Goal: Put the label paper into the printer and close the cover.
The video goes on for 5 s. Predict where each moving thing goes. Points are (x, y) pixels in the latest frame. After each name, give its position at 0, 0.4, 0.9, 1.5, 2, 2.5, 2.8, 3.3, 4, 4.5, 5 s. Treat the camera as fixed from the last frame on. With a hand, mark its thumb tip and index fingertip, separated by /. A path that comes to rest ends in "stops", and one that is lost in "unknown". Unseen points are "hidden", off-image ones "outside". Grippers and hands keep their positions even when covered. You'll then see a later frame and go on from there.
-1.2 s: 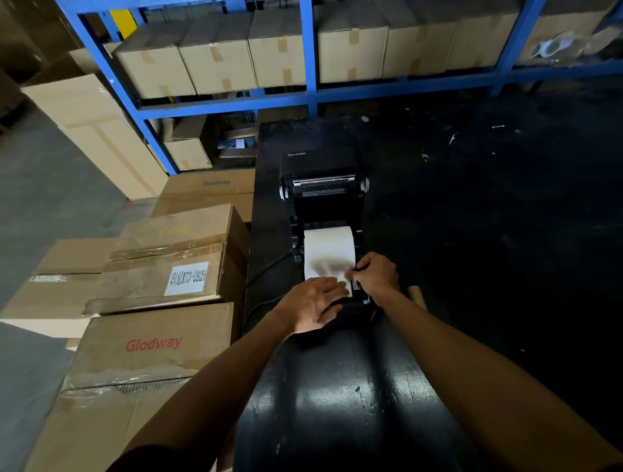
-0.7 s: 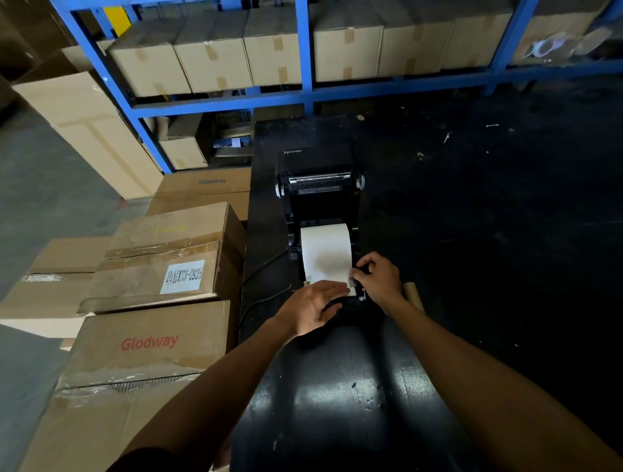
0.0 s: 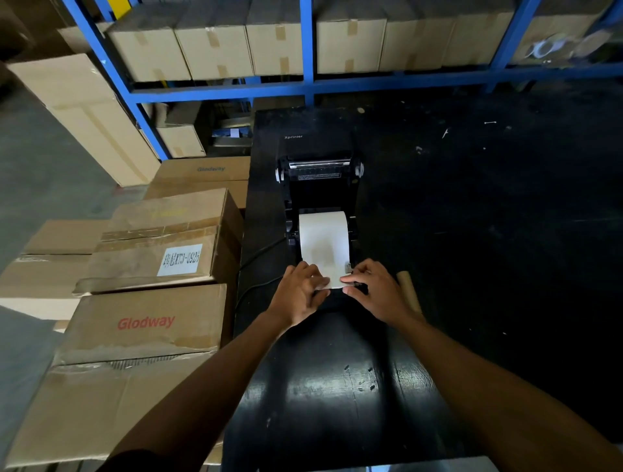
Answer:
white label paper roll: (325, 248) (325, 248) (325, 255) (328, 259) (326, 265) (327, 268) (330, 291) stops
black label printer cover: (319, 165) (319, 165) (319, 165) (319, 165) (319, 165) (319, 165) (319, 165) (318, 160) (324, 214) (327, 239) (326, 245)
left hand: (326, 290)/(326, 283) (311, 295)/(317, 290) (296, 312)/(320, 300) (299, 321)/(317, 310) (302, 327)/(319, 319) (315, 313)/(320, 305) (293, 204)/(292, 200) (292, 148)/(277, 140) (291, 237)/(278, 207) (295, 271)/(280, 247) (296, 271)/(278, 248)
right hand: (345, 288)/(342, 280) (349, 281)/(347, 284) (353, 294)/(349, 299) (358, 305)/(351, 306) (358, 313)/(350, 315) (359, 305)/(350, 304) (361, 216)/(355, 207) (356, 140)/(360, 136) (377, 206)/(369, 209) (375, 261)/(372, 242) (372, 259)/(372, 250)

